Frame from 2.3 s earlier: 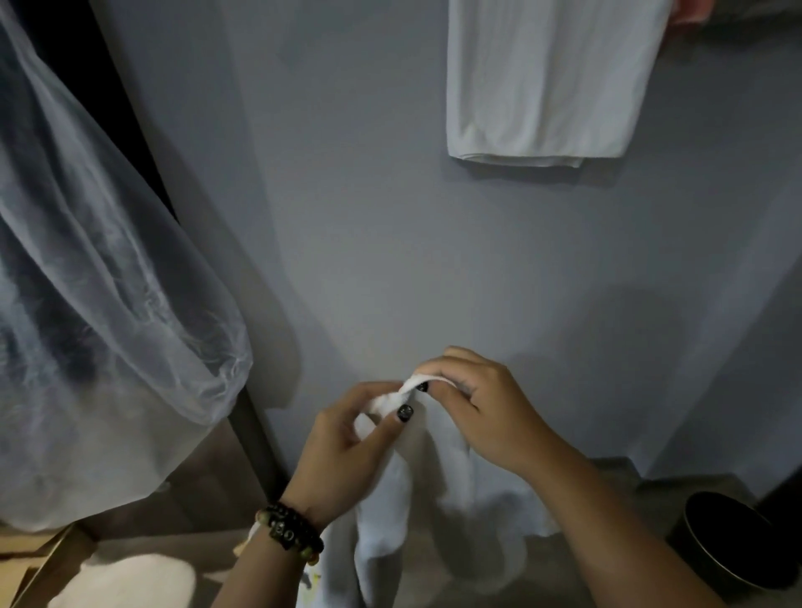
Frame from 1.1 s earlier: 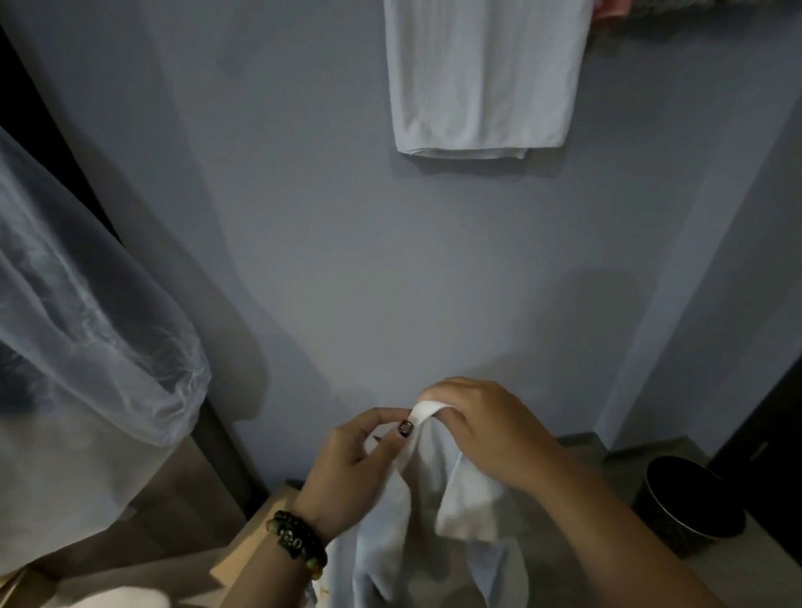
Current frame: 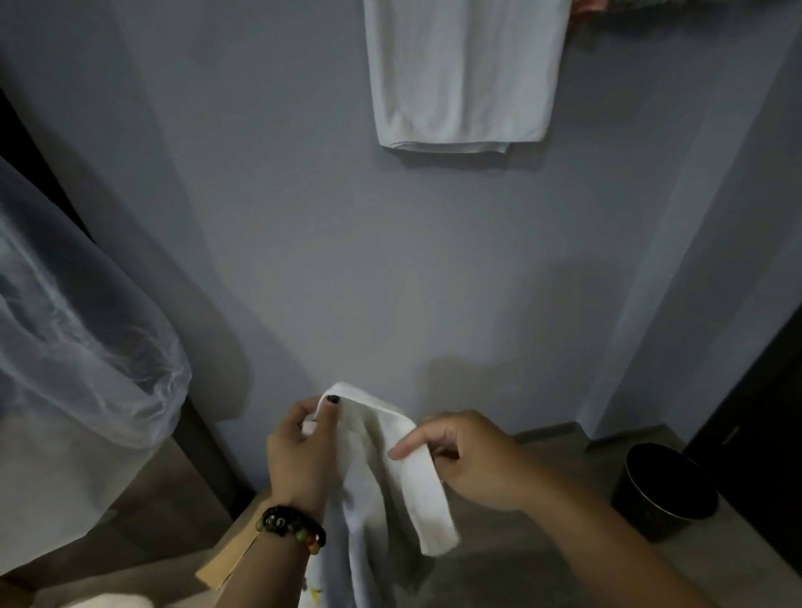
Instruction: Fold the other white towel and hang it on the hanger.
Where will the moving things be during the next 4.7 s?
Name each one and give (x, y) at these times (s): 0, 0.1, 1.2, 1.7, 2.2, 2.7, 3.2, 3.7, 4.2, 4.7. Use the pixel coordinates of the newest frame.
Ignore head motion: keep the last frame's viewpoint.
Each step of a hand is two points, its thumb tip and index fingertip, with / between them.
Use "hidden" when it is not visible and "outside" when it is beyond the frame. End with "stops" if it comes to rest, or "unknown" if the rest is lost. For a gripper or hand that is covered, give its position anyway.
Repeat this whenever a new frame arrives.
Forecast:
white towel: (370, 495) (362, 500) (330, 510) (318, 512) (317, 513) (324, 517) (307, 532) (300, 522) (316, 511) (348, 522)
left hand: (327, 399)/(338, 406) (319, 401)/(325, 404) (307, 411)/(318, 400) (288, 406)/(320, 398) (293, 403)/(316, 388) (287, 410)/(307, 399) (189, 353)/(240, 393) (90, 361)/(139, 399) (183, 370)/(191, 405) (349, 423)/(359, 425)
right hand: (434, 454)/(386, 459) (420, 450)/(379, 445) (314, 418)/(313, 417) (307, 399)/(328, 404) (318, 412)/(331, 400) (310, 436)/(338, 427) (294, 480)/(332, 475) (353, 465)/(394, 471) (375, 403)/(390, 398) (354, 391)/(360, 389)

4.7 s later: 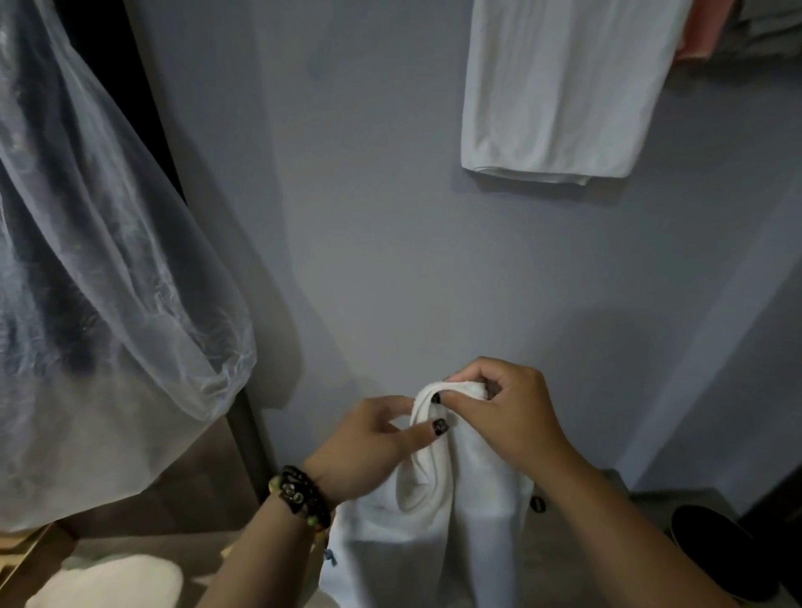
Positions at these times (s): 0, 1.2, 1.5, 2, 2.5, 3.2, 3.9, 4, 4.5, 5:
white towel: (432, 514) (402, 485) (417, 499) (436, 496) (451, 515) (469, 506) (433, 487) (434, 487) (445, 447) (454, 450)
left hand: (443, 421)/(445, 425) (329, 389)/(327, 420) (402, 451)/(383, 475) (453, 397)/(443, 383) (443, 406)/(426, 411) (454, 407)/(456, 400) (423, 358)/(418, 355) (421, 354)/(415, 352) (401, 347)/(392, 343) (414, 357)/(408, 352)
right hand: (442, 393)/(449, 392) (464, 402)/(474, 416) (448, 362)/(448, 363) (438, 367)/(433, 361) (443, 377)/(437, 377) (467, 377)/(466, 382) (477, 440)/(504, 429) (482, 438)/(501, 425) (522, 369)/(535, 354) (549, 357)/(564, 357)

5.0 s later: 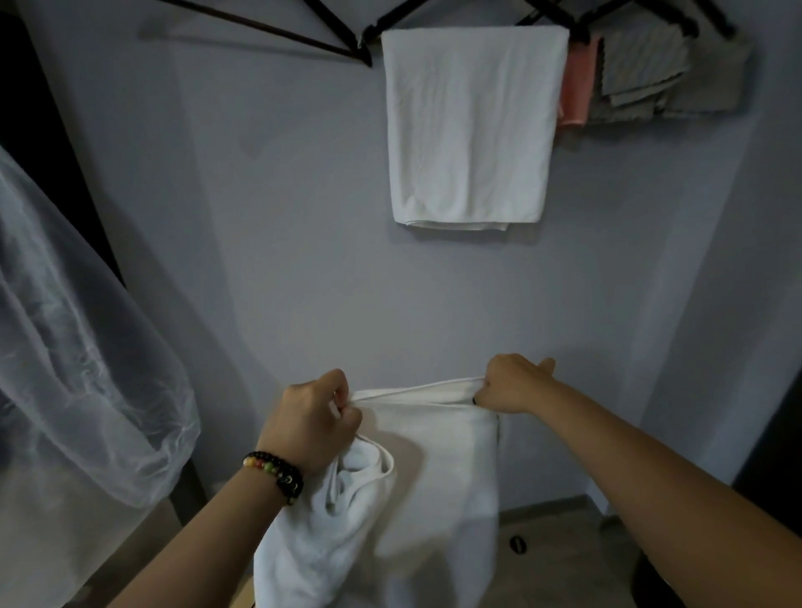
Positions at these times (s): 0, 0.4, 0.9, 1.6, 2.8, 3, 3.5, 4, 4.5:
white towel: (395, 501) (397, 503) (375, 512) (373, 500) (367, 570) (353, 588) (317, 559) (322, 549) (355, 547)
left hand: (347, 411)/(338, 407) (337, 410)/(329, 410) (289, 411)/(279, 415) (275, 403)/(262, 410) unknown
right hand: (481, 394)/(495, 392) (519, 391)/(529, 387) (528, 402)/(511, 412) (517, 391)/(540, 392) (454, 497)/(440, 496) (413, 525)/(400, 525) (321, 508)/(312, 510) (336, 474)/(334, 481) (368, 453)/(358, 455)

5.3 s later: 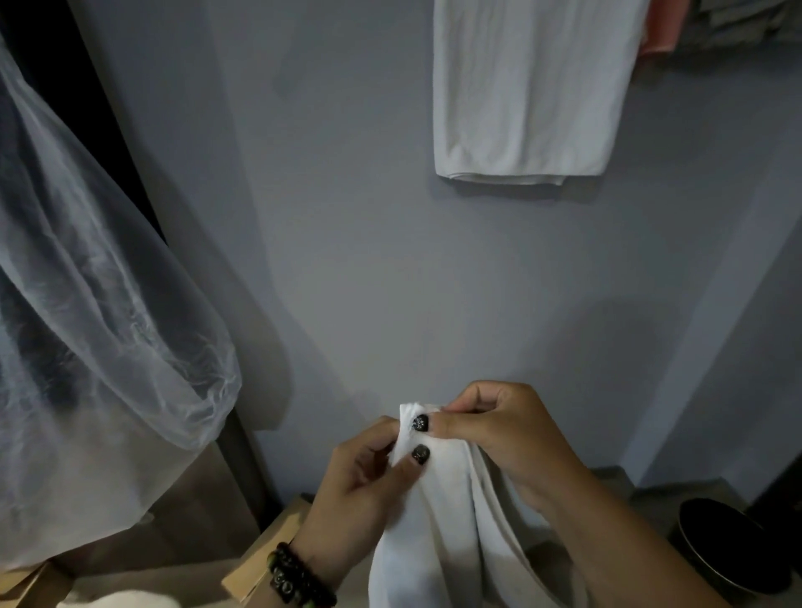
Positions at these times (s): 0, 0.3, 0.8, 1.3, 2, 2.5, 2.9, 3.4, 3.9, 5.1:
white towel: (451, 520) (435, 512) (401, 439) (422, 450) (378, 494) (407, 513) (425, 538) (406, 542) (416, 528) (362, 562)
left hand: (424, 446)/(433, 434) (407, 399)/(425, 414) (335, 313)/(343, 343) (290, 374)/(312, 384) (325, 380)/(340, 399) (328, 439)/(345, 452) (334, 491)/(352, 494) (303, 487)/(320, 493) (321, 482)/(335, 462) (283, 477)/(298, 483)
right hand: (418, 424)/(439, 423) (428, 432)/(440, 426) (479, 463)/(485, 431) (457, 373)/(481, 358) (478, 460)/(478, 439) (519, 440)/(522, 428) (538, 449)/(545, 450) (518, 453)/(523, 458) (530, 451)/(511, 460) (509, 560)/(496, 533)

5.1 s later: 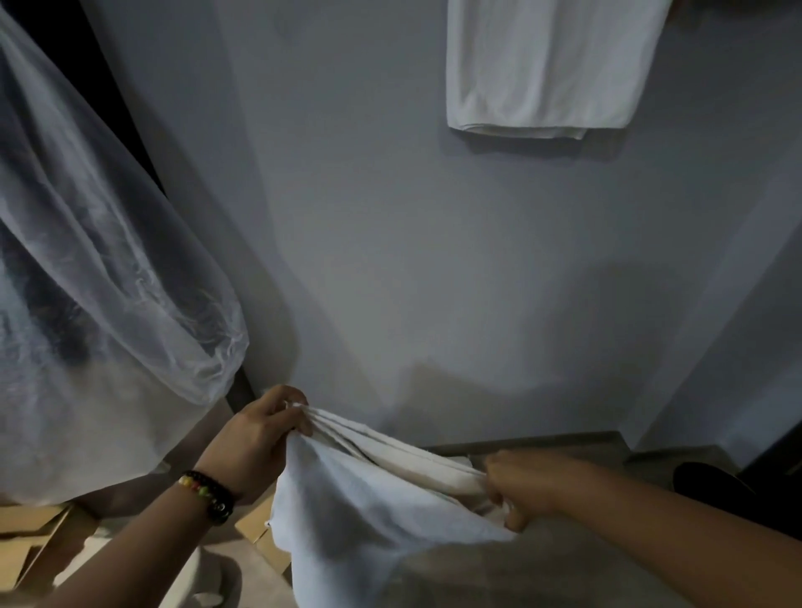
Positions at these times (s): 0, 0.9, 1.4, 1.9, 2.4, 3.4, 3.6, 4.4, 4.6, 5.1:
white towel: (370, 508) (389, 492) (378, 493) (371, 485) (430, 474) (455, 385) (467, 414) (440, 360) (433, 381) (430, 377)
left hand: (293, 428)/(307, 434) (305, 423)/(311, 421) (295, 411)/(311, 416) (273, 408)/(288, 410) (266, 422)/(284, 415) (262, 238)/(284, 231) (401, 340)/(363, 298) (348, 244)/(340, 255) (334, 274)/(323, 290) (318, 260)/(315, 272)
right hand: (510, 510)/(499, 486) (511, 458)/(535, 428) (488, 462)/(493, 440) (508, 447)/(504, 434) (490, 417)/(523, 399) (588, 212)/(606, 210) (540, 266)/(571, 267) (482, 216)/(521, 215) (486, 255)/(530, 248) (495, 248)/(539, 246)

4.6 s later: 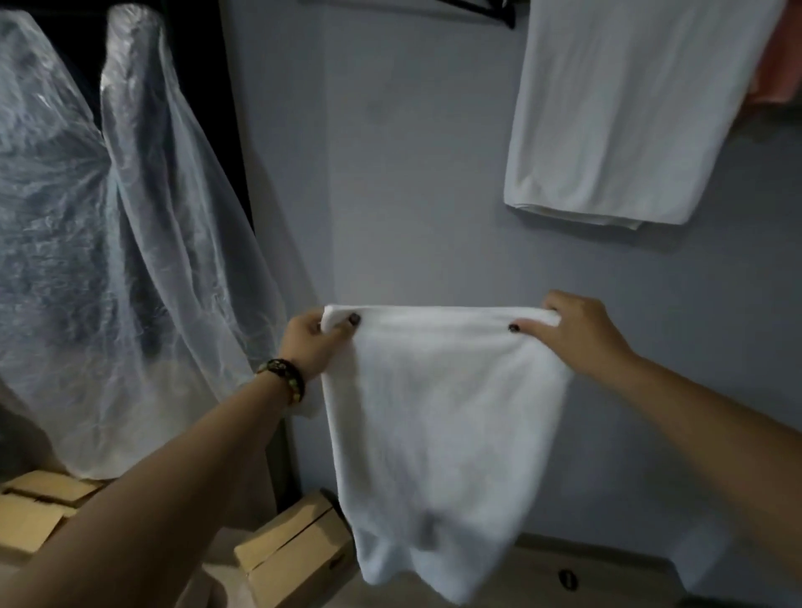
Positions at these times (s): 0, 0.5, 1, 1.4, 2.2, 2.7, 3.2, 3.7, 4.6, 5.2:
white towel: (439, 439) (435, 434) (379, 345) (329, 244) (347, 120) (341, 114) (304, 145) (277, 203) (297, 327) (340, 340)
black wooden hanger: (482, 8) (482, 8) (482, 8) (482, 8) outside outside outside (387, 110) (328, 231) (329, 214)
left hand: (366, 319)/(355, 332) (355, 304)/(351, 314) (333, 221)/(326, 237) (303, 126)/(295, 139) outside outside (287, 2)/(282, 1) (261, 96)/(257, 98) (263, 204)/(273, 210) (293, 226)/(300, 236)
right hand: (510, 326)/(554, 327) (521, 321)/(564, 326) (486, 269)/(503, 273) (441, 212)/(445, 211) outside outside (444, 62)/(446, 65) (408, 227)/(408, 228) (410, 368)/(407, 360) (426, 351)/(435, 352)

